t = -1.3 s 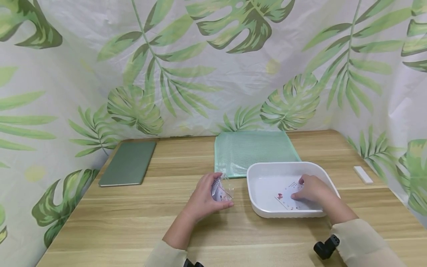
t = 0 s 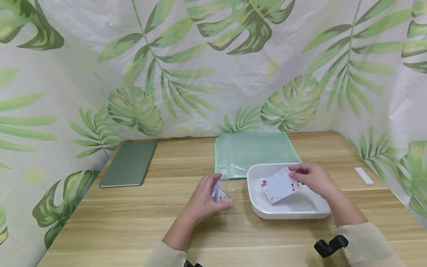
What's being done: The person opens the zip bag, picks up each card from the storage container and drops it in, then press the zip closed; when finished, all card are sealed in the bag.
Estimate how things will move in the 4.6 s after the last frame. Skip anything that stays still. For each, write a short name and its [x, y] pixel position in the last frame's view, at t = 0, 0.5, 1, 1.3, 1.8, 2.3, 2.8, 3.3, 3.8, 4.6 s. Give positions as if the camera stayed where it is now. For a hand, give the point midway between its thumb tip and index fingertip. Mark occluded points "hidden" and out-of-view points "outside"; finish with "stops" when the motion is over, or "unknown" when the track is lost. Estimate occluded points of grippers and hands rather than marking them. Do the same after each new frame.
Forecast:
white card with floral border: [280, 185] [263, 172] [248, 182] [247, 183] [247, 184] [247, 183] [236, 185] [225, 190] [221, 192] hidden
right hand: [279, 172] [270, 161] [254, 170] [252, 172] [252, 170] [252, 170] [239, 174] [224, 182] [216, 188] [218, 191]

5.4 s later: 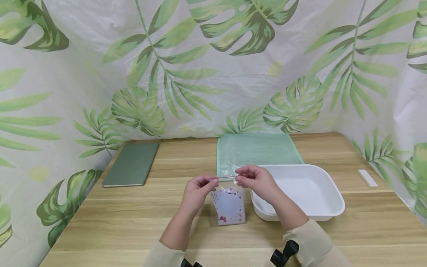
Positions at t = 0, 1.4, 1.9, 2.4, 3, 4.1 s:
clear zip bag with cards: [229, 202] [229, 206] [229, 204] [226, 188] [227, 193] [208, 211]
left hand: [210, 180] [210, 185] [216, 183] [214, 178] [206, 188] [191, 185]
right hand: [228, 177] [228, 182] [221, 183] [219, 177] [220, 178] [206, 182]

